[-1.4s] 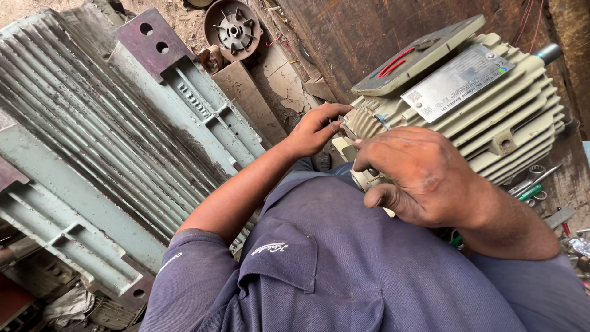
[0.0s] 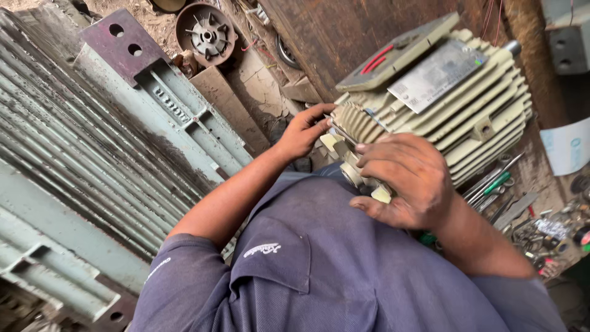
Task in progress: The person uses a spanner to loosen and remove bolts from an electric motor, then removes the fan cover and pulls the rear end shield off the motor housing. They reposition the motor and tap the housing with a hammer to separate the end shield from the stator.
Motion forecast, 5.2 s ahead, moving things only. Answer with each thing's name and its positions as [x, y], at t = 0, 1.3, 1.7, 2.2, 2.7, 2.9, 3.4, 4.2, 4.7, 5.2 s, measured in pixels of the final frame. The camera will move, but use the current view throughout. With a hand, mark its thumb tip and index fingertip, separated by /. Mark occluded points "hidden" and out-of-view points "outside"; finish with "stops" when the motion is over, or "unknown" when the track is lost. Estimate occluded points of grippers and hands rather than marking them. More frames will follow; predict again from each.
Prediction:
steel ring spanner: [354, 144] [348, 125] [305, 73] [309, 77] [309, 72] [310, 69] [315, 69] [314, 81] [322, 94] [323, 78]
left hand: [332, 121]/[340, 109] [329, 116]/[335, 107] [341, 122]/[336, 115] [346, 121]/[349, 100] [344, 118]/[347, 100] [344, 116]/[346, 102] [338, 116]/[346, 102] [334, 117]/[345, 102] [334, 120]/[343, 103] [336, 115]/[338, 102]
right hand: [351, 203]/[367, 168] [345, 139]/[344, 122] [276, 46]/[266, 33] [272, 56]/[268, 44] [262, 53]/[266, 33] [258, 47]/[270, 33] [257, 52]/[282, 46] [273, 71]/[275, 37] [284, 86]/[294, 61] [287, 102]/[292, 63]

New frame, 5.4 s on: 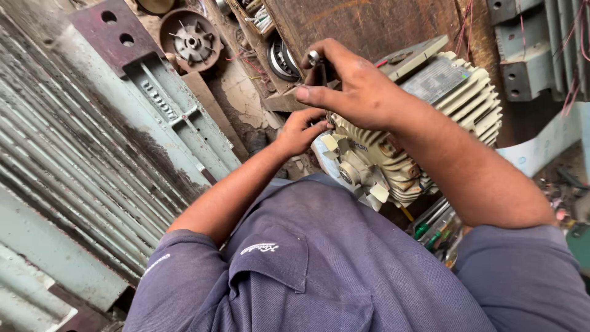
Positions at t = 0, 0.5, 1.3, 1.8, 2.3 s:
steel ring spanner: [324, 81] [315, 85] [344, 133] [337, 142] [330, 132]
left hand: [333, 123]/[337, 116] [328, 126]/[333, 123] [329, 134]/[333, 118] [325, 144]/[330, 131] [316, 137]/[316, 126]
right hand: [303, 100]/[311, 65] [307, 96]/[317, 74] [357, 129]/[344, 104] [352, 156]/[345, 142] [365, 149]/[344, 122]

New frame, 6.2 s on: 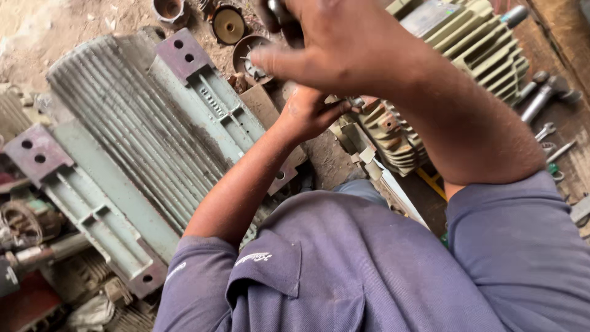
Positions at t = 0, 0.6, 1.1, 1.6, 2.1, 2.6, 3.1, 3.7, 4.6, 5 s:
steel ring spanner: [289, 30] [345, 96] [293, 95] [416, 241] [425, 215] [417, 208] [408, 194] [415, 213] [400, 205] [383, 222]
left hand: [348, 106]/[352, 82] [346, 105]/[349, 87] [332, 137]/[331, 123] [376, 177]/[393, 168] [383, 160]/[408, 169] [379, 146]/[400, 158] [371, 143]/[394, 154] [381, 156]/[402, 188] [375, 159]/[394, 179] [362, 183]/[375, 193]

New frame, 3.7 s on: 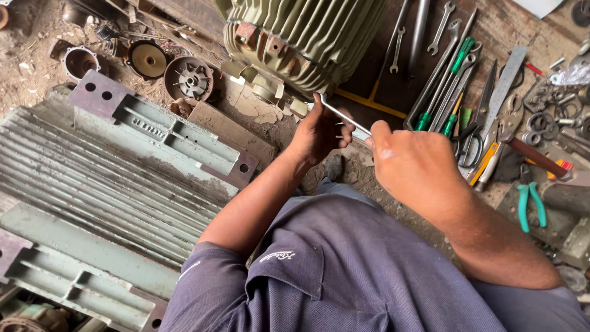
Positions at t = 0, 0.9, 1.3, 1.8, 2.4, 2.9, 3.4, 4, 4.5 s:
steel ring spanner: [361, 129] [349, 131] [345, 156] [354, 129] [348, 128] [345, 127] [337, 126] [342, 124] [351, 140]
left hand: [313, 95]/[347, 117] [308, 100]/[335, 111] [310, 130]/[328, 135] [309, 116]/[301, 89] [308, 87]/[331, 58] [299, 79]/[315, 57] [297, 90]/[311, 53] [295, 87]/[312, 49] [294, 91]/[309, 55]
right hand: [375, 140]/[386, 144] [359, 146]/[368, 142] [356, 170]/[358, 158] [383, 139]/[380, 145] [367, 143]/[369, 144] [356, 138]/[358, 143] [346, 134]/[350, 138] [357, 135]/[360, 136] [368, 163]/[365, 144]

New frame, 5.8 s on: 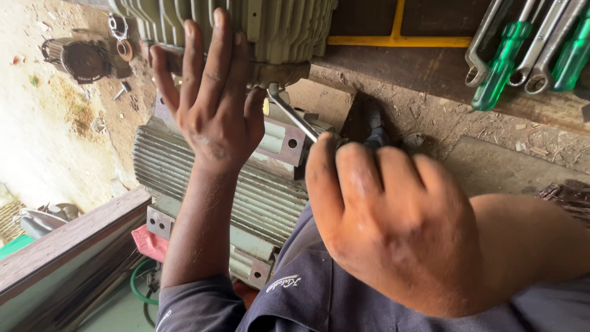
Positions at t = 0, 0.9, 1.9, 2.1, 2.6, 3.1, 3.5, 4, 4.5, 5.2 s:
steel ring spanner: [312, 133] [323, 105] [339, 110] [342, 104] [336, 96] [361, 99] [372, 92] [340, 71] [331, 71] [345, 54]
left hand: [262, 76]/[243, 35] [267, 62]/[255, 20] [276, 68]/[260, 30] [275, 69]/[258, 28] [284, 78]/[249, 48] [314, 86]/[322, 80] [324, 69]/[332, 66] [294, 49]/[302, 31] [278, 37]/[292, 34] [284, 34]/[295, 37]
right hand: [343, 165]/[335, 138] [363, 125]/[369, 126] [374, 117]/[376, 125] [377, 109]/[379, 119] [372, 100]/[377, 101] [383, 116]/[384, 108] [380, 109]/[384, 98] [353, 95]/[340, 75] [355, 87]/[340, 71] [376, 62]/[393, 52]

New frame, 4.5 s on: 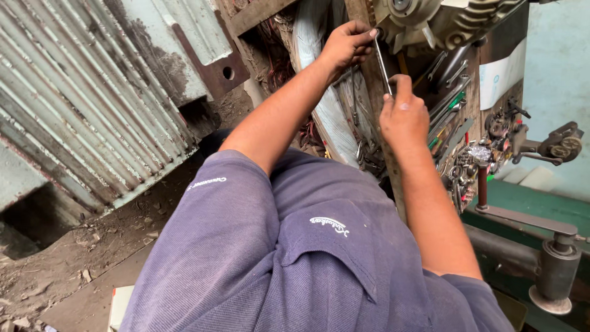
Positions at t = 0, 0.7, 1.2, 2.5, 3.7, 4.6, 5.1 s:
steel ring spanner: [383, 72] [381, 72] [382, 74] [366, 79] [359, 75] [356, 69] [354, 74]
left hand: [390, 21]/[384, 28] [390, 24]/[378, 30] [388, 25]/[377, 32] [382, 39]/[374, 58] [385, 38]/[375, 53] [374, 44]/[370, 53] [371, 50]/[367, 58]
right hand: [388, 93]/[396, 78] [379, 92]/[381, 96] [382, 91]/[380, 100] [356, 104]/[357, 110] [358, 73]/[346, 74] [338, 58]/[331, 65] [333, 66]/[331, 67]

